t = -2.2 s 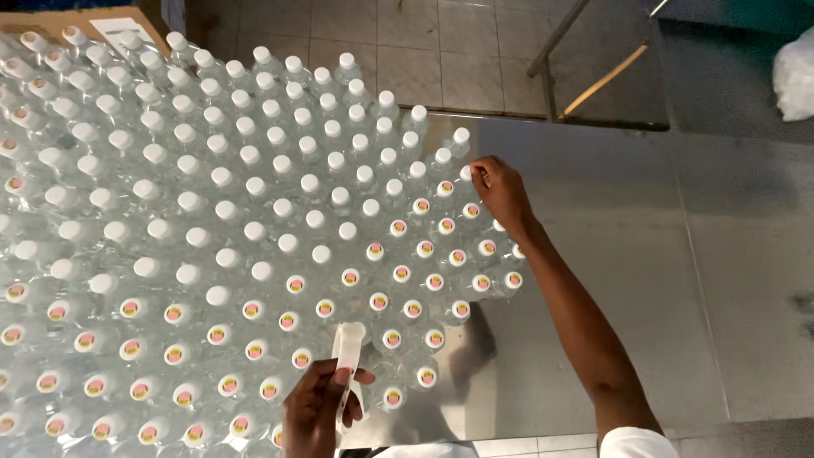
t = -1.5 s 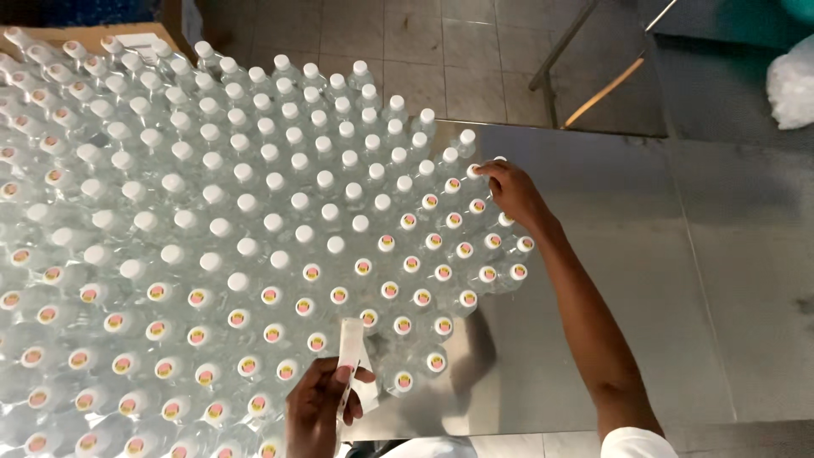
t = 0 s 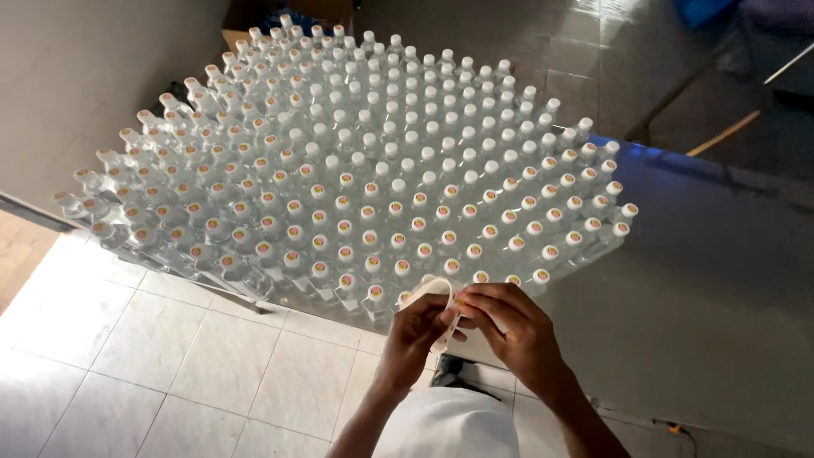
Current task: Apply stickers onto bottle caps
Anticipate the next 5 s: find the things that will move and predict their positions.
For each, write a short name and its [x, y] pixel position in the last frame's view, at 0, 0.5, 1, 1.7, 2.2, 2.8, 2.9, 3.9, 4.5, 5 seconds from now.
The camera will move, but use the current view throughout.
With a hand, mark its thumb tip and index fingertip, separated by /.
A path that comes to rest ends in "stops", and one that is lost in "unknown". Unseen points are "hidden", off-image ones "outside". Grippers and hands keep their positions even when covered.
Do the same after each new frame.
white sticker backing strip: [439, 300] [454, 289] [496, 266] [496, 266] [501, 259] [502, 254] [500, 250] [464, 294] [450, 314] [485, 265]
round pink and yellow sticker: [453, 303] [482, 297] [528, 264] [625, 142] [614, 146] [616, 146] [609, 143] stops
round pink and yellow sticker: hidden hidden hidden hidden hidden hidden hidden [457, 308] [471, 312] [521, 219]
left hand: [452, 310]/[463, 309] [477, 305]/[479, 309] [505, 286]/[508, 291] [492, 279]/[491, 285] [496, 269]/[496, 277] [495, 267]/[495, 276] [492, 264]/[494, 273] [457, 322]/[461, 326] [470, 329]/[475, 334] [497, 285]/[499, 288]
right hand: [464, 311]/[459, 298] [487, 308]/[486, 297] [528, 269]/[523, 273] [626, 146]/[625, 146] [617, 152]/[617, 154] [621, 159]/[612, 147] [623, 156]/[625, 137] [471, 318]/[475, 309] [483, 326]/[477, 323] [508, 282]/[509, 271]

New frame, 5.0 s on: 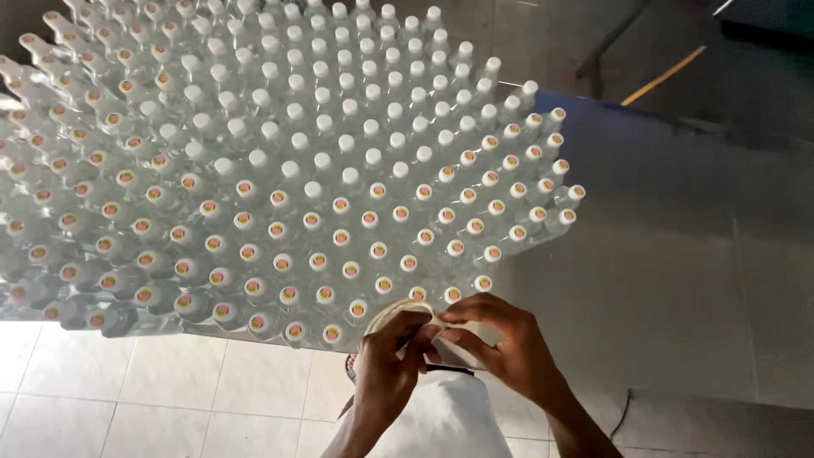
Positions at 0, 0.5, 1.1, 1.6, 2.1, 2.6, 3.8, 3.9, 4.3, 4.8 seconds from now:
white sticker backing strip: [417, 309] [426, 282] [436, 269] [435, 266] [436, 266] [427, 268] [352, 349] [354, 349] [366, 332] [398, 300]
round pink and yellow sticker: [438, 319] [463, 294] [544, 142] [535, 88] [530, 90] [532, 82] [525, 84] stops
round pink and yellow sticker: hidden hidden hidden hidden hidden hidden [350, 395] [351, 394] [372, 370] [420, 328]
left hand: [434, 329]/[437, 329] [456, 302]/[462, 308] [439, 292]/[440, 298] [435, 290]/[438, 295] [436, 288]/[439, 294] [425, 291]/[428, 301] [354, 387]/[364, 390] [355, 389]/[368, 390] [372, 368]/[381, 369] [408, 345]/[416, 344]
right hand: [443, 336]/[443, 321] [472, 296]/[465, 288] [549, 142]/[546, 147] [535, 84]/[536, 84] [531, 95]/[527, 91] [537, 97]/[535, 79] [361, 398]/[353, 381] [363, 397]/[356, 377] [381, 383]/[380, 367] [428, 333]/[422, 331]

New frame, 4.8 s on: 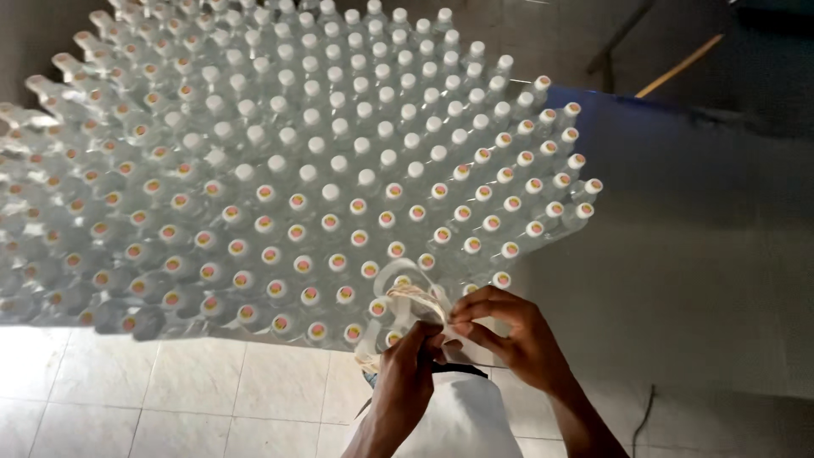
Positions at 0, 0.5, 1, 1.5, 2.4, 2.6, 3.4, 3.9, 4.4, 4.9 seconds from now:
white sticker backing strip: [425, 294] [432, 277] [438, 275] [437, 276] [438, 273] [449, 285] [424, 341] [436, 328] [457, 279] [450, 275]
round pink and yellow sticker: [449, 321] [554, 109] [534, 95] [529, 99] [524, 93] stops
round pink and yellow sticker: hidden hidden hidden hidden hidden hidden [455, 381] [474, 365] [535, 201] [512, 99]
left hand: [435, 339]/[444, 338] [424, 314]/[432, 323] [434, 312]/[440, 320] [432, 310]/[437, 317] [436, 295]/[441, 299] [451, 317]/[457, 325] [445, 376]/[451, 379] [455, 364]/[464, 371] [466, 306]/[469, 314] [453, 301]/[451, 286]
right hand: [457, 325]/[451, 324] [562, 110]/[559, 108] [533, 96]/[533, 97] [531, 101]/[529, 100] [464, 287]/[459, 248] [467, 310]/[467, 281] [459, 398]/[459, 380] [482, 375]/[470, 377] [541, 209]/[532, 206] [512, 101]/[512, 101]

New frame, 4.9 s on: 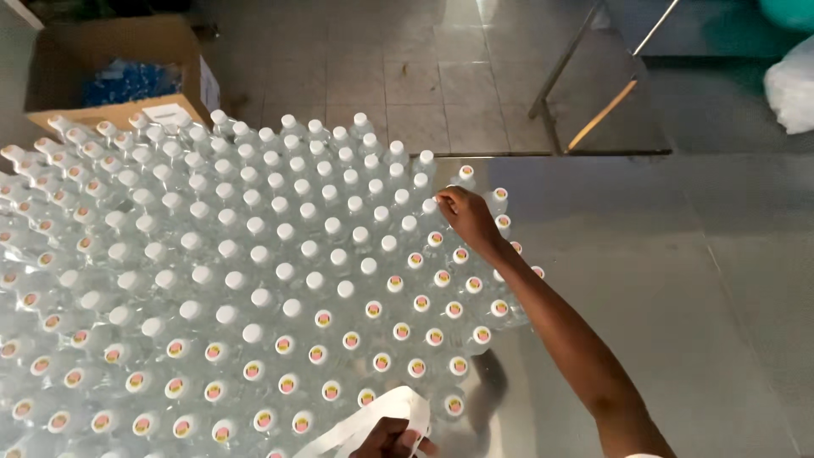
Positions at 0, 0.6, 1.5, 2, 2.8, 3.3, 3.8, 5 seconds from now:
white sticker backing strip: [402, 401] [404, 397] [374, 404] outside outside outside outside [390, 408]
round pink and yellow sticker: hidden hidden hidden outside outside outside [415, 409] [411, 224]
left hand: [407, 437]/[406, 412] [410, 429]/[416, 425] [369, 443]/[382, 442] outside outside outside outside [385, 454]/[395, 457]
right hand: [440, 200]/[440, 199] [434, 205]/[435, 207] [447, 282]/[440, 266] outside outside outside [428, 404]/[422, 400] [416, 223]/[415, 224]

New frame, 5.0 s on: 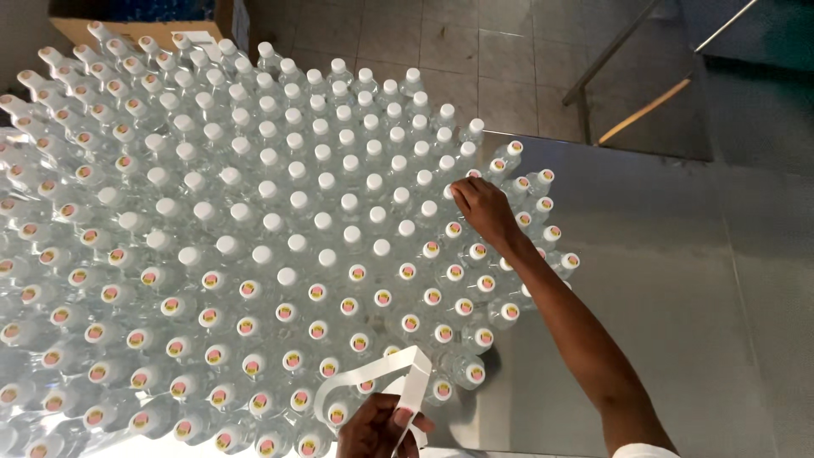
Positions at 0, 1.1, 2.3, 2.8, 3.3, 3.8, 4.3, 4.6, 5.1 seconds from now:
white sticker backing strip: [413, 366] [389, 400] outside outside [372, 438] [404, 394] [409, 369] stops
round pink and yellow sticker: hidden hidden outside outside outside [429, 345] [438, 196] [436, 200] [431, 205]
left hand: [406, 408]/[413, 413] [380, 449]/[391, 438] outside outside outside [379, 451]/outside [384, 423]/[398, 421] [390, 415]/[403, 418] [384, 415]/[399, 415]
right hand: [455, 191]/[454, 191] [422, 438]/[421, 367] outside outside outside [435, 347]/[428, 343] [439, 196]/[439, 194] [437, 200]/[436, 198] [432, 207]/[431, 206]

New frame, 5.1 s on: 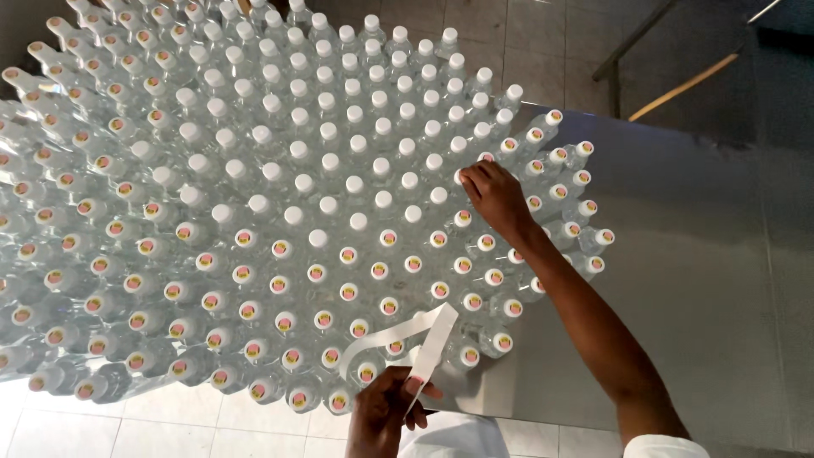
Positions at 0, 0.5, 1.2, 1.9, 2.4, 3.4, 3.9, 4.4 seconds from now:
white sticker backing strip: [439, 333] [430, 346] [415, 415] [379, 456] [387, 453] [429, 351] stops
round pink and yellow sticker: hidden hidden outside outside outside [442, 190] [438, 193] [437, 193]
left hand: [414, 380]/[427, 381] [405, 397]/[419, 399] outside outside outside [408, 400]/[419, 402] [414, 389]/[426, 394] [413, 393]/[426, 395]
right hand: [464, 177]/[463, 177] [486, 181]/[480, 164] [423, 438]/[450, 405] outside outside [448, 189]/[446, 185] [443, 194]/[440, 189] [447, 211]/[440, 190]

